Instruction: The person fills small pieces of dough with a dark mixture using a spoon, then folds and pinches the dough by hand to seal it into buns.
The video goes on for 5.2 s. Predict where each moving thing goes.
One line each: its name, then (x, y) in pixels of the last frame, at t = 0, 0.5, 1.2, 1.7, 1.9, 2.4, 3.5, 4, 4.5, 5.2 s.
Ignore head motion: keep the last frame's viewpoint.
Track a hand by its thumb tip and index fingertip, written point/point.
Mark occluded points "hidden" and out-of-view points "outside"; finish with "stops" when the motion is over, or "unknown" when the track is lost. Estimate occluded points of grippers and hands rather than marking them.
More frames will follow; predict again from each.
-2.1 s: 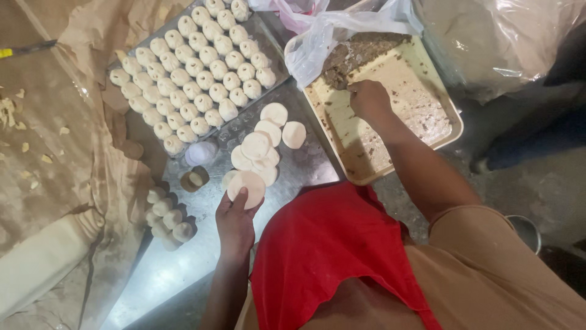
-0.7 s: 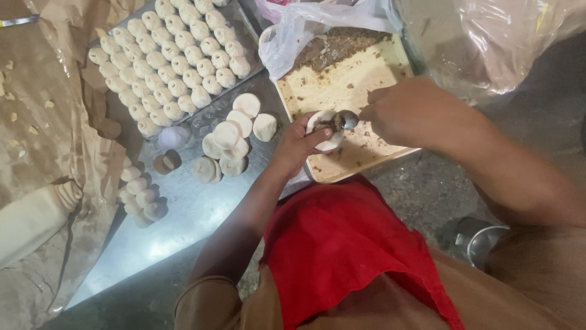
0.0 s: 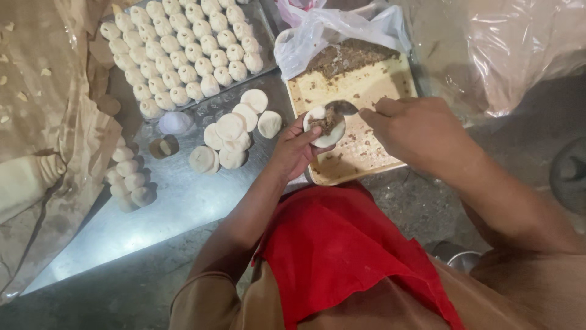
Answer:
metal spoon: (355, 110) (351, 118) (384, 147) (336, 142) stops
round dough wrapper: (324, 126) (323, 124) (298, 139) (250, 169) (214, 172) (184, 174) (207, 146) (168, 159) (144, 162) (137, 155)
left hand: (317, 128)/(324, 112) (316, 130)/(323, 110) (297, 143)/(296, 121) (242, 173)/(249, 149) (205, 175)/(215, 152) (180, 181)/(186, 153) (207, 151)/(181, 115) (171, 162)/(124, 117) (156, 162)/(114, 120) (144, 154)/(101, 115)
right hand: (383, 127)/(369, 110) (380, 131)/(363, 117) (391, 153)/(388, 145) (274, 178)/(267, 147) (239, 185)/(230, 157) (209, 177)/(204, 164) (237, 143)/(212, 133) (196, 156)/(170, 148) (161, 163)/(135, 155) (156, 163)/(128, 140)

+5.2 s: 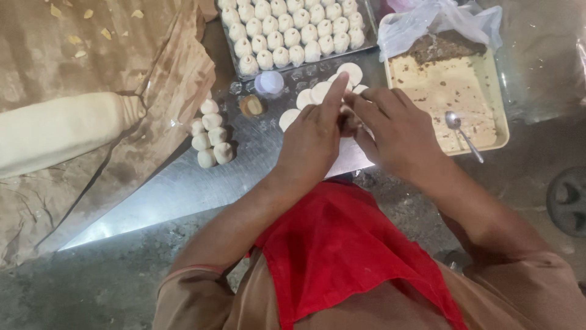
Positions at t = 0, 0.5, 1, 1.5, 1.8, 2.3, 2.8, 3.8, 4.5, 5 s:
round dough wrapper: (346, 119) (366, 120) (386, 115) (356, 123) (336, 133) (306, 142) (332, 139) (409, 150) (342, 165) (309, 168)
left hand: (336, 122)/(337, 74) (360, 123)/(354, 78) (375, 117)/(382, 87) (334, 122)/(336, 113) (320, 118)/(321, 120) (302, 134)/(296, 127) (330, 145)/(324, 126) (425, 188)/(394, 134) (351, 214)/(328, 143) (340, 166)/(311, 151)
right hand: (362, 130)/(354, 102) (384, 126)/(380, 107) (398, 127)/(393, 105) (370, 133)/(362, 104) (346, 137)/(347, 119) (325, 144)/(324, 127) (350, 141)/(345, 127) (421, 146)/(424, 129) (358, 161)/(361, 149) (331, 169)/(342, 167)

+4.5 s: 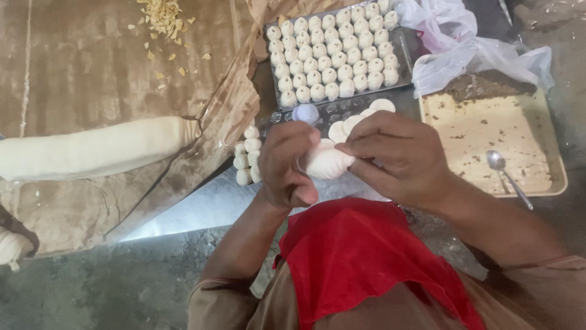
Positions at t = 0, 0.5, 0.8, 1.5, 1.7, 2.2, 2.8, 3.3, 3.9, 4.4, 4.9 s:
round dough wrapper: (327, 161) (308, 167) (322, 159) (424, 152) (428, 141) (432, 139) (372, 137) (310, 174) (359, 201) (317, 146) (301, 146)
white paper cup liner: (305, 114) (305, 114) (305, 114) (305, 114) (305, 114) (305, 114) (305, 114) (305, 114) (302, 131) (300, 145) (288, 147)
left hand: (323, 192)/(317, 145) (330, 166)/(313, 156) (324, 174)/(321, 144) (419, 145)/(406, 144) (447, 164)/(422, 131) (449, 141)/(415, 129) (379, 148)/(357, 130) (302, 159)/(314, 168) (312, 147)/(316, 133) (287, 136)/(302, 130) (280, 133)/(304, 129)
right hand: (345, 163)/(343, 151) (326, 170)/(331, 166) (342, 161)/(344, 151) (429, 153)/(432, 141) (433, 147)/(435, 131) (427, 141)/(434, 125) (370, 143)/(370, 126) (321, 171)/(310, 160) (362, 197)/(367, 194) (328, 148)/(326, 136) (313, 148)/(309, 140)

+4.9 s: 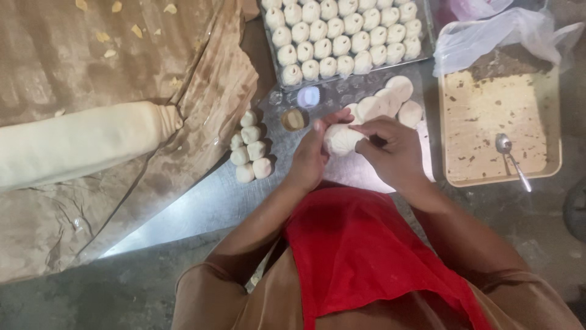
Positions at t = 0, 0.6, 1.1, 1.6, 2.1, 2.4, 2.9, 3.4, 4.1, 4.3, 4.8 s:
metal spoon: (513, 160) (513, 160) (513, 160) (513, 160) (513, 160) (513, 160) (513, 160) hidden hidden hidden (502, 166)
round dough wrapper: (342, 139) (409, 175) (425, 187) (389, 194) (344, 181) (362, 165) (426, 121) (444, 43) hidden hidden hidden
left hand: (316, 121)/(346, 115) (396, 150)/(397, 153) (394, 158)/(417, 162) (371, 157)/(384, 164) (339, 151)/(351, 160) (359, 139)/(366, 151) (405, 97)/(418, 104) (403, 83)/(400, 87) (323, 110)/(317, 105) (338, 102)/(332, 97) (347, 122)/(340, 115)
right hand: (358, 144)/(353, 131) (419, 176)/(418, 164) (449, 197)/(445, 188) (407, 207)/(400, 199) (350, 197)/(349, 180) (369, 182)/(367, 165) (465, 144)/(480, 95) (441, 59)/(454, 25) (434, 9)/outside (492, 67)/(497, 59) (510, 182)/(511, 174)

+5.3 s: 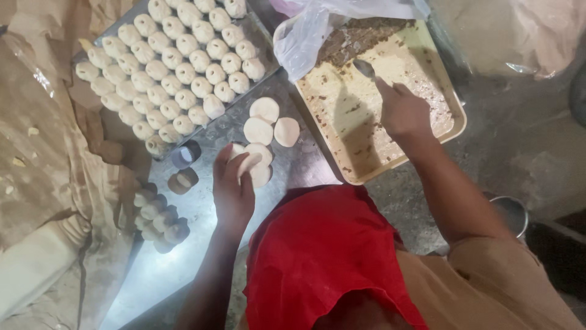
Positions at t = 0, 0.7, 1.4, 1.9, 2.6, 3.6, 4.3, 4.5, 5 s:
metal spoon: (374, 78) (340, 54) (361, 71) (363, 81) (354, 113) (395, 119) stops
round dough wrapper: (244, 159) (234, 180) (248, 173) (289, 132) (325, 110) (307, 147) (254, 187) (242, 204) (235, 219)
left hand: (244, 170)/(246, 155) (229, 182)/(230, 171) (241, 171)/(248, 163) (283, 128)/(281, 124) (332, 111)/(324, 102) (267, 157)/(298, 136) (228, 197)/(244, 182) (222, 213)/(233, 196) (229, 227)/(231, 211)
right hand: (388, 98)/(379, 80) (355, 75)/(349, 63) (371, 83)/(364, 75) (374, 90)/(366, 80) (379, 123)/(363, 110) (320, 191)/(316, 183) (254, 257)/(257, 256) (320, 228)/(327, 230) (353, 226)/(352, 202)

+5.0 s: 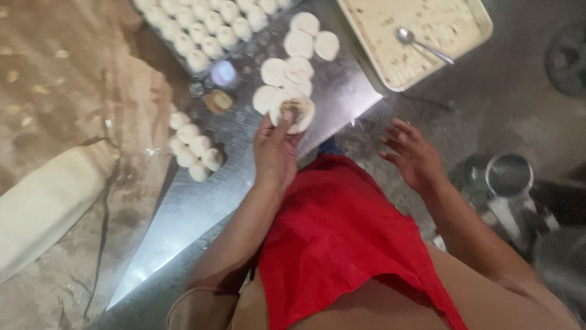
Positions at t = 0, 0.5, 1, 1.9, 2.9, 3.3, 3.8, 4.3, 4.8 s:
round dough wrapper: (292, 112) (302, 119) (339, 114) (431, 85) (317, 97) (301, 93) (323, 88) (381, 68) (392, 68)
left hand: (288, 115)/(288, 103) (300, 121)/(295, 104) (342, 121)/(335, 102) (440, 89)/(430, 58) (324, 104)/(296, 54) (306, 111)/(273, 58) (319, 99)/(301, 47) (373, 76)/(353, 16) (384, 68)/(369, 20)
right hand: (400, 140)/(396, 122) (372, 190)/(373, 194) (394, 149)/(389, 142) (454, 90)/(459, 69) (352, 93)/(336, 75) (330, 94)/(315, 77) (349, 89)/(336, 72) (404, 66)/(400, 47) (409, 69)/(405, 50)

